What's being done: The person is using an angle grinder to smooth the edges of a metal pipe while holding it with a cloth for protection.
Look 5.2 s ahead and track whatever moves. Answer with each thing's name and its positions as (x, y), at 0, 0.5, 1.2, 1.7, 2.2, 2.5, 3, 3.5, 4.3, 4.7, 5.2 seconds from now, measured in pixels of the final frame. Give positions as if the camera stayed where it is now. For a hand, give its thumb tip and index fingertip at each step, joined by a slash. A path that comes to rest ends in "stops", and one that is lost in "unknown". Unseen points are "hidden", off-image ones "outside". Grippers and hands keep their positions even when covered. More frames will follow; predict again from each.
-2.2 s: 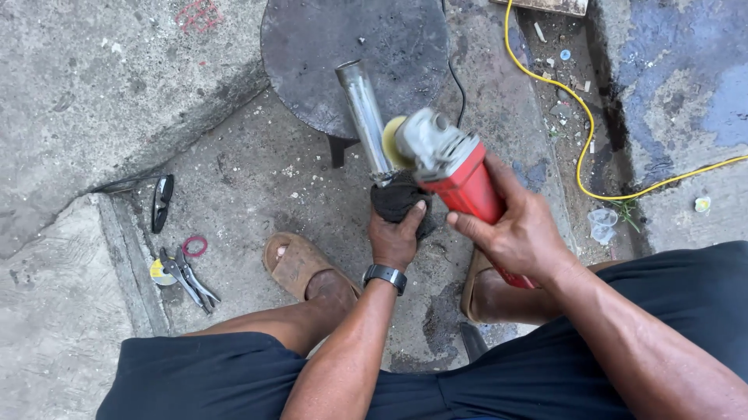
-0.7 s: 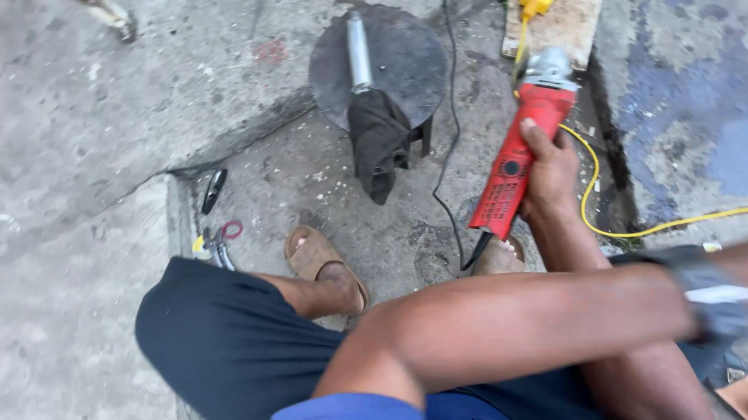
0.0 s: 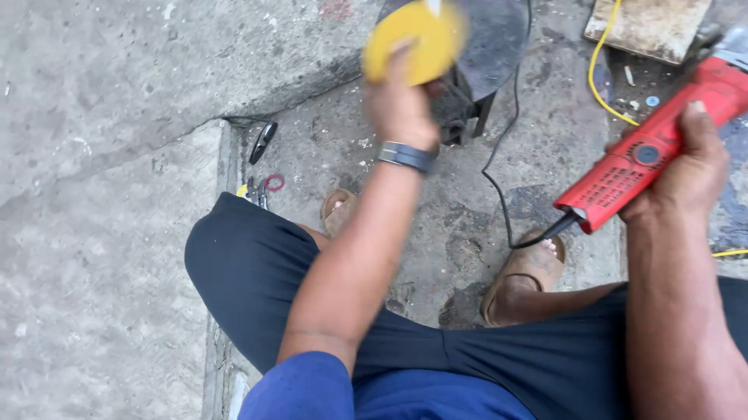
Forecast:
red angle grinder: (660, 140) (625, 184) (624, 145) (565, 159) (508, 162) (509, 135) (508, 135) (509, 135) (505, 146) (506, 149) (519, 171)
metal pipe with dark cloth wrap: (444, 87) (444, 87) (434, 48) (449, 128) (456, 134) (458, 144) (460, 148) (459, 150) (463, 152) (459, 151) (459, 147)
yellow abrasive disc: (414, 42) (306, 151) (303, 143) stops
left hand: (412, 42)/(398, 35) (305, 151)/(304, 158) (478, 106)/(410, 91) (466, 192)/(440, 182) (476, 186)/(452, 182) (476, 190)/(453, 185) (475, 194)/(452, 188) (472, 197)/(447, 188) (477, 198)/(443, 183) (479, 190)/(457, 192) (476, 197)/(458, 185)
right hand: (690, 105)/(673, 117) (649, 137)/(616, 157) (620, 131)/(641, 124) (544, 164)/(579, 124) (491, 183)/(529, 130) (488, 152)/(527, 104) (490, 158)/(532, 102) (491, 159)/(531, 99) (488, 172)/(529, 113) (489, 174)/(529, 117) (500, 192)/(545, 141)

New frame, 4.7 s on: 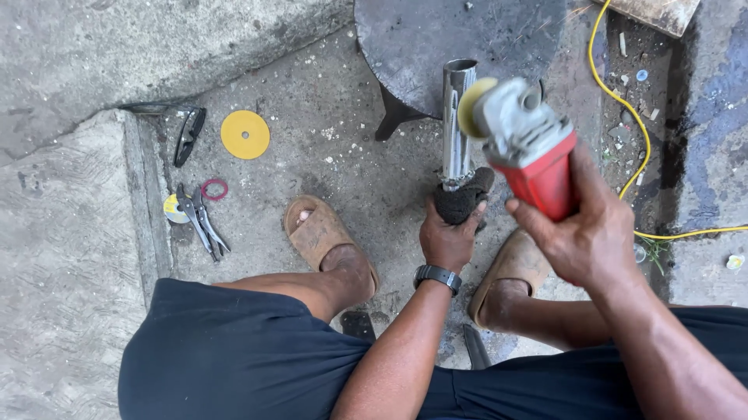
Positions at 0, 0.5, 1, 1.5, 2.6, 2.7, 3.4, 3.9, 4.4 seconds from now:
red angle grinder: (538, 175) (548, 199) (541, 166) (536, 174) (524, 206) (532, 185) (537, 183) (529, 198) (528, 202)
left hand: (485, 205)/(452, 200) (481, 213)/(455, 194) (476, 210)/(443, 187) (478, 211)/(462, 196) (478, 211)/(459, 194) (477, 209)/(459, 194) (471, 206)/(443, 195) stops
right hand: (515, 207)/(569, 133) (526, 227)/(580, 160) (520, 195)/(577, 121) (515, 207)/(567, 130) (508, 238)/(552, 172) (511, 213)/(558, 141) (516, 214)/(565, 139) (513, 230)/(562, 156) (510, 236)/(560, 168)

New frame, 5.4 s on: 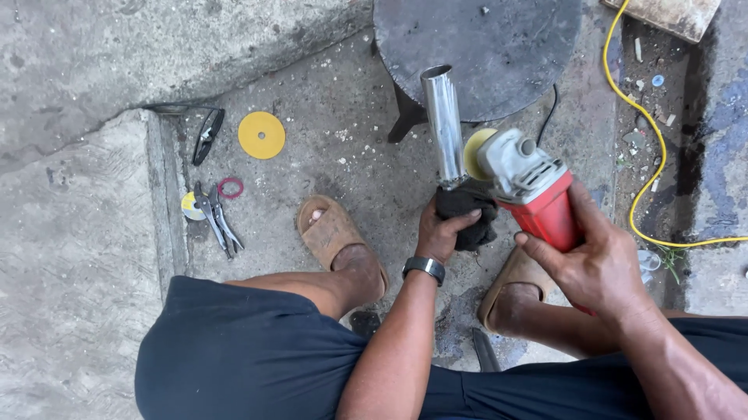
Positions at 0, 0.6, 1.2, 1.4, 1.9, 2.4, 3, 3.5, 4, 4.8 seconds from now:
red angle grinder: (542, 210) (533, 168) (533, 191) (529, 200) (540, 189) (538, 176) (536, 189) (526, 204) (522, 215) (541, 175)
metal pipe with dark cloth wrap: (450, 157) (452, 168) (454, 168) stops
left hand: (478, 212)/(469, 192) (475, 214)/(461, 197) (473, 213)/(457, 201) (475, 211)/(458, 202) (477, 216)/(468, 205) (475, 227)/(474, 211) (474, 232)/(476, 210) (470, 219)/(465, 201) (480, 221)/(471, 205) (468, 225)/(471, 201)
right hand: (524, 244)/(569, 179) (513, 199)/(561, 126) (514, 223)/(567, 147) (514, 234)/(564, 165) (520, 220)/(571, 149) (517, 211)/(569, 142) (517, 224)/(564, 152) (512, 239)/(560, 170) (509, 252)/(555, 186) (522, 214)/(577, 144)

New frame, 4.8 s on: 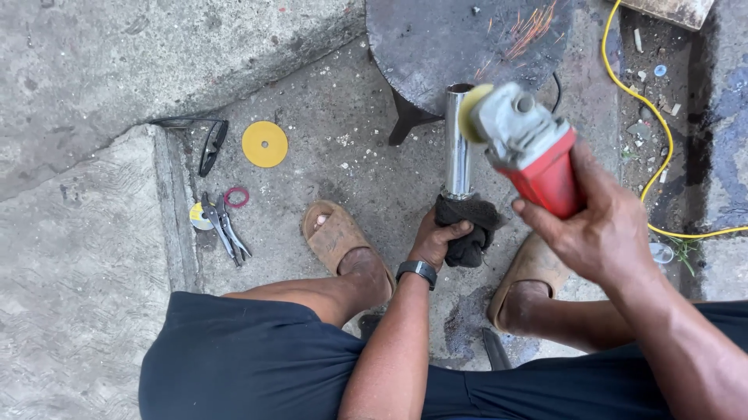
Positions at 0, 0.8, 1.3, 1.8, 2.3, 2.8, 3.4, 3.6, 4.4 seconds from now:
red angle grinder: (540, 169) (536, 171) (542, 169) (673, 155) (607, 187) (565, 205) (565, 183) (569, 175) (573, 169)
metal pipe with dark cloth wrap: (458, 171) (458, 170) (455, 171) (448, 172) (464, 181) (472, 180) (469, 180) (468, 184) (466, 191)
left hand: (471, 223)/(473, 199) (469, 219)/(462, 201) (467, 221)/(464, 208) (441, 225)/(446, 211) (468, 239)/(473, 223) (496, 236)/(459, 229) (490, 236)/(465, 222) (486, 239)/(463, 224) (475, 249)/(482, 230)
right hand: (522, 210)/(574, 136) (518, 209)/(571, 134) (523, 204)/(576, 131) (627, 182)/(700, 105) (586, 218)/(640, 129) (551, 245)/(590, 158) (550, 228)/(597, 131) (553, 217)/(605, 122) (556, 204)/(606, 113)

